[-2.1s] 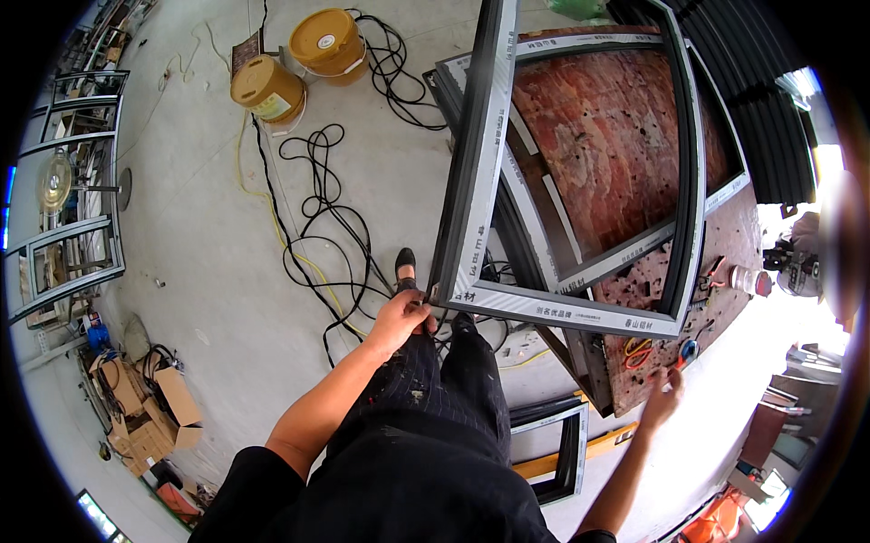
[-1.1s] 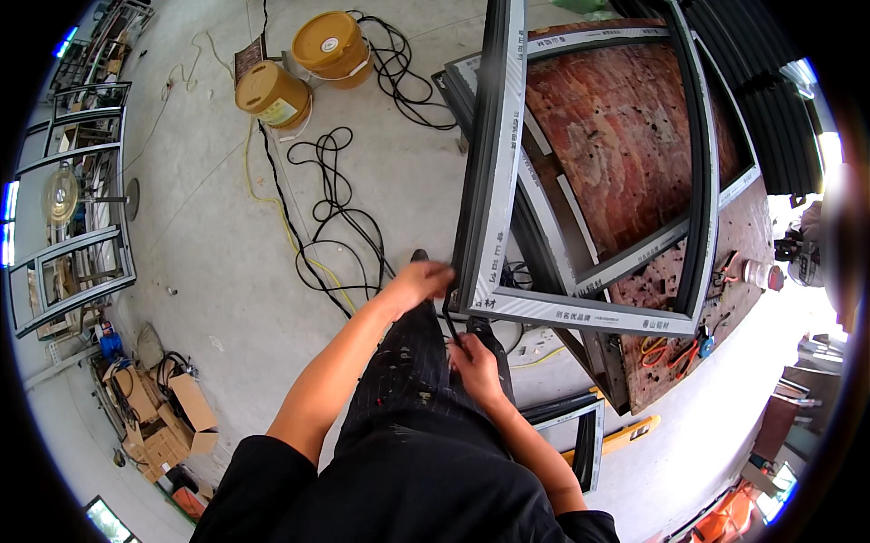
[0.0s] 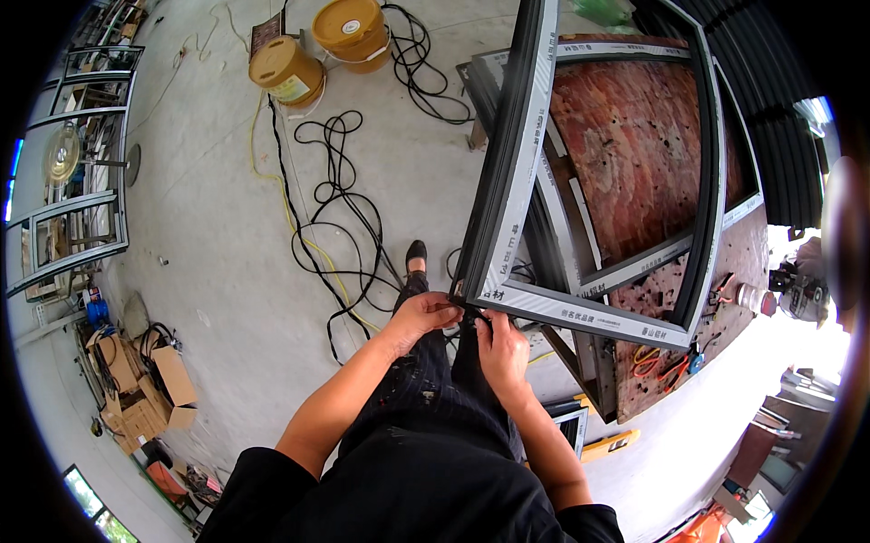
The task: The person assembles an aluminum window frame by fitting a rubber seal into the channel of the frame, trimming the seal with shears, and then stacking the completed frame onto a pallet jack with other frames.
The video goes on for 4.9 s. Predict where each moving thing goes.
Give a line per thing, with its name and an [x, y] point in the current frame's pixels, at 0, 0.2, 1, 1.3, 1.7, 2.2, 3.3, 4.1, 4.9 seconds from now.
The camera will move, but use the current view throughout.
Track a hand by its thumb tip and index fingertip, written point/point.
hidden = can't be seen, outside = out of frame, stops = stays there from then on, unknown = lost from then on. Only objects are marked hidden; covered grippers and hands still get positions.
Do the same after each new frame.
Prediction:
black rubber seal strip: [466, 308] [471, 310] [567, 357] [602, 337] [507, 310] [456, 207] [453, 310] stops
left hand: [452, 304]/[459, 305] [456, 299]/[460, 305] [458, 300]/[461, 303] [456, 297]/[466, 302] [392, 210]/[401, 224] [443, 69]/[448, 83] [444, 49]/[449, 61] [449, 79]/[452, 86] [450, 140]/[455, 150]
right hand: [481, 323]/[488, 315] [483, 319]/[490, 312] [651, 393]/[653, 387] [675, 337]/[682, 324] [576, 346]/[586, 335] [509, 278]/[524, 265] [444, 347]/[462, 330] [452, 346]/[460, 334] [448, 341]/[447, 326]

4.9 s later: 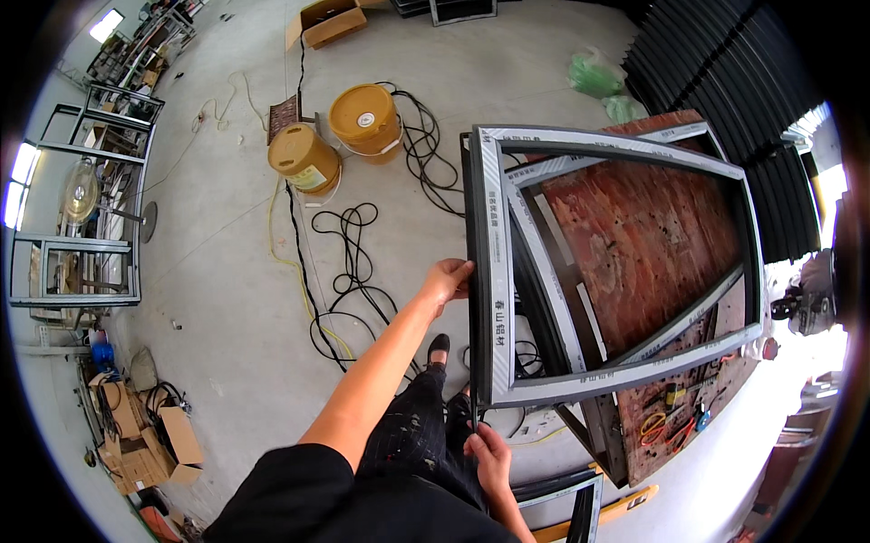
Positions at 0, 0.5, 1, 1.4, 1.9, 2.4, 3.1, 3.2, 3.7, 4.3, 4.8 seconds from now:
orange-handled shears: [685, 430] [685, 430] [685, 430] [685, 430] [685, 430] [685, 430] [685, 430] [685, 430] [685, 430] [679, 428] [681, 447]
left hand: [470, 258]/[474, 265] [471, 279]/[474, 286] [463, 146]/[464, 159] [472, 285]/[475, 293] [470, 324]/[475, 331] [472, 349]/[474, 353] [470, 359]/[473, 360] [471, 355]/[474, 360] [459, 371]/[461, 370] [456, 402]/[463, 407] [467, 402]/[473, 408]
right hand: [472, 437]/[470, 424] [471, 431]/[466, 420] [466, 437]/[461, 428] [459, 433]/[456, 425] [464, 426]/[458, 418] [472, 421]/[463, 416] [462, 433]/[464, 430] [461, 431]/[461, 428] [513, 435]/[519, 425] [674, 424]/[687, 427] [686, 431]/[686, 433]

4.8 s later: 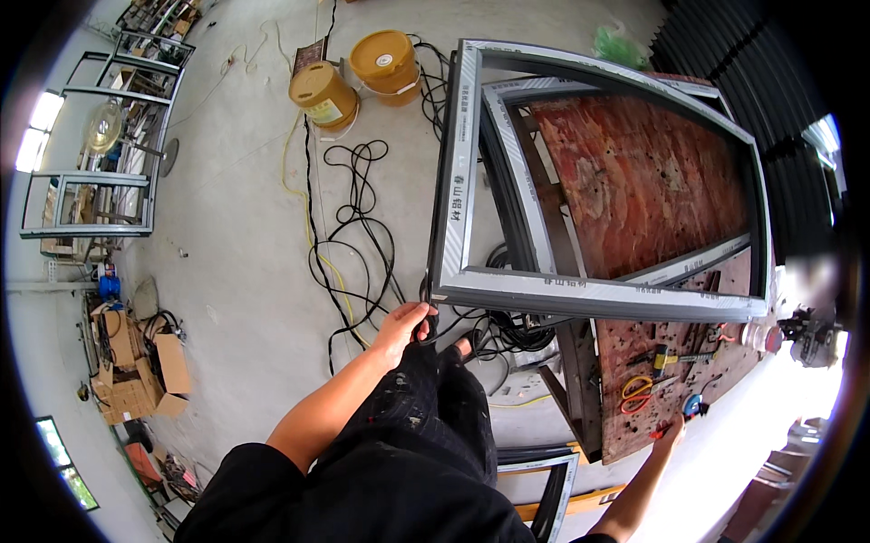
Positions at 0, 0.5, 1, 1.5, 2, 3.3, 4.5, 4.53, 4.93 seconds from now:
black rubber seal strip: [432, 323] [432, 305] [430, 308] [430, 307] [429, 305] [430, 315] [436, 315] [436, 314] [444, 312]
orange-handled shears: [665, 432] [480, 354] [485, 342] [488, 341] [492, 350] [672, 396] stops
left hand: [426, 305]/[433, 317] [426, 309]/[428, 319] [424, 313]/[423, 311] [425, 312]/[425, 311] [423, 311]/[420, 312] [437, 281]/[440, 286] [434, 286]/[439, 293] [432, 286]/[438, 293] [434, 299]/[437, 301]
right hand: [673, 415]/[673, 417] [475, 378]/[476, 349] [471, 358]/[468, 329] [476, 350]/[472, 320] [490, 354]/[490, 332] [437, 335]/[429, 335] [443, 330]/[440, 332] [444, 331]/[440, 332] [452, 322]/[454, 324]

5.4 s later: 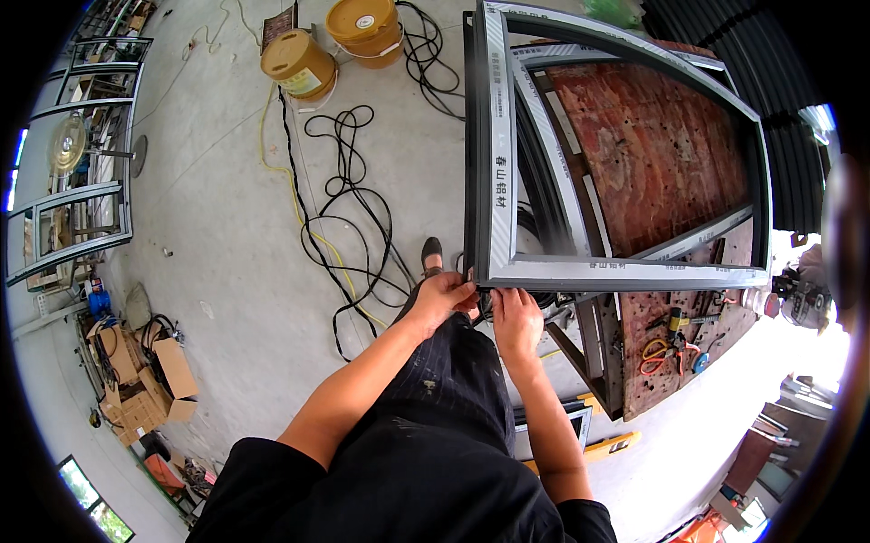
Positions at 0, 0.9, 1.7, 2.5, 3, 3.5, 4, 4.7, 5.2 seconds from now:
gray aluminum window frame: [623, 152] [623, 152] [628, 156] [638, 146] [617, 111] [617, 104] [615, 87] stops
black rubber seal strip: [485, 291] [493, 289] [509, 301] [599, 271] [508, 118] [498, 185] [540, 179] stops
left hand: [474, 283]/[475, 288] [476, 285]/[477, 291] [487, 281]/[484, 284] [450, 246]/[448, 249] [428, 24]/[424, 33] [446, 16]/[446, 22] [446, 12]/[443, 19] [453, 22]/[457, 29] [452, 14]/[455, 26]
right hand: [497, 292]/[503, 288] [511, 298]/[514, 287] [527, 326]/[529, 309] [677, 262]/[681, 257] [586, 192]/[593, 190] [523, 411]/[525, 413] [754, 428]/[760, 411] [658, 444]/[650, 442] [626, 425]/[617, 427]

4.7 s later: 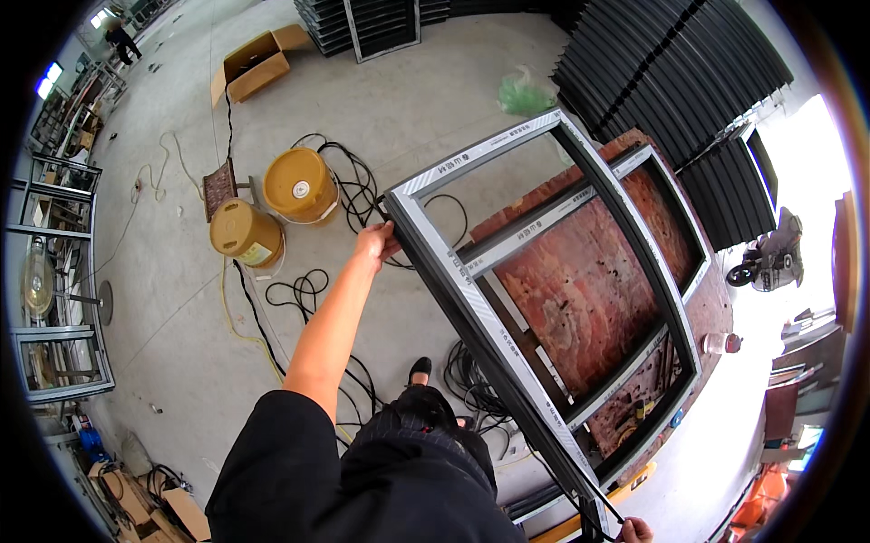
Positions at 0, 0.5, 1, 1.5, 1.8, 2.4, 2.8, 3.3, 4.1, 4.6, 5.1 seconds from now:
gray aluminum window frame: [551, 285] [551, 285] [551, 285] [551, 285] [569, 306] [576, 324] [568, 319] [557, 314] stops
black rubber seal strip: [503, 400] [498, 392] [499, 394] [507, 408] [532, 439] [552, 467] [553, 482] [565, 494] stops
left hand: [392, 221]/[396, 224] [389, 215]/[394, 225] [410, 259]/[411, 267] [446, 306]/[439, 318] [470, 340]/[463, 353] [512, 411]/[505, 423] [535, 443]/[527, 453] [527, 431]/[519, 438] [539, 451]/[535, 454] [546, 467]/[542, 465] [536, 456]/[530, 459]
right hand: [630, 523]/[626, 521] [608, 512]/[602, 514] [606, 502]/[604, 499] [601, 496]/[598, 497] [597, 494]/[593, 496] [573, 493]/[573, 493] [558, 497]/[559, 498] [570, 512]/[578, 509] [572, 503]/[574, 502] stops

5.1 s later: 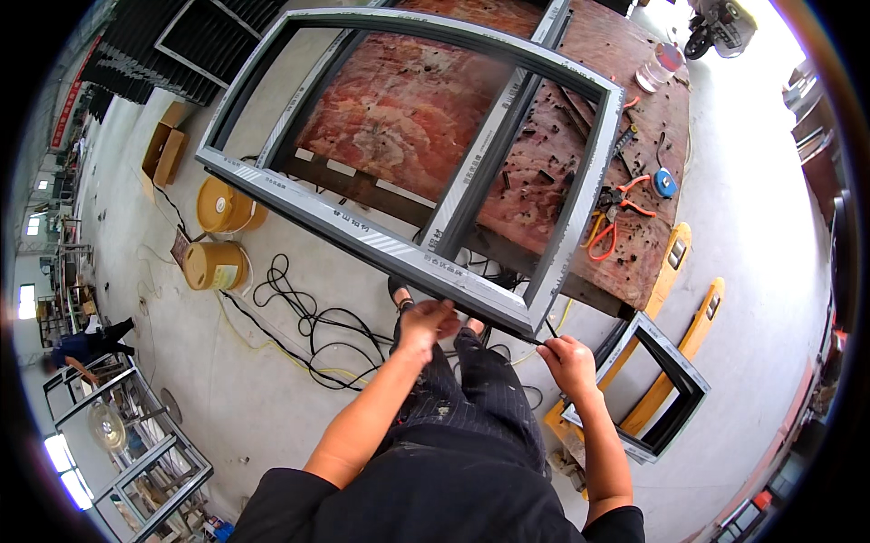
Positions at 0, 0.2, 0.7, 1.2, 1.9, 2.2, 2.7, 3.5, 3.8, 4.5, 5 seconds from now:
gray aluminum window frame: [415, 149] [415, 149] [415, 149] [426, 146] [421, 94] [414, 89] [416, 108] stops
black rubber seal strip: [523, 338] [517, 336] [503, 329] [503, 329] [374, 302] [385, 321] [361, 315] [365, 305] [368, 303] [393, 305] [392, 305]
orange-handled shears: [627, 197] [627, 197] [627, 197] [627, 197] [627, 197] [627, 197] [627, 197] [645, 211] [644, 270] [385, 312] [386, 314]
left hand: [448, 301]/[448, 310] [382, 265]/[382, 273] [334, 238]/[311, 236] [347, 203]/[309, 190] [338, 278]/[352, 277] [351, 306]/[372, 309] [348, 308]/[363, 317] [348, 307]/[359, 310] [349, 309]/[359, 312] [346, 310]/[348, 310] [340, 309]/[341, 309]
right hand: [543, 350]/[549, 350] [538, 351]/[544, 350] [543, 261]/[550, 247] [482, 285]/[504, 297] [382, 228]/[396, 246] [383, 228]/[396, 244] [563, 239]/[566, 229] [639, 217]/[649, 199] [656, 257]/[640, 255] [393, 327]/[393, 308] [394, 328]/[394, 309]

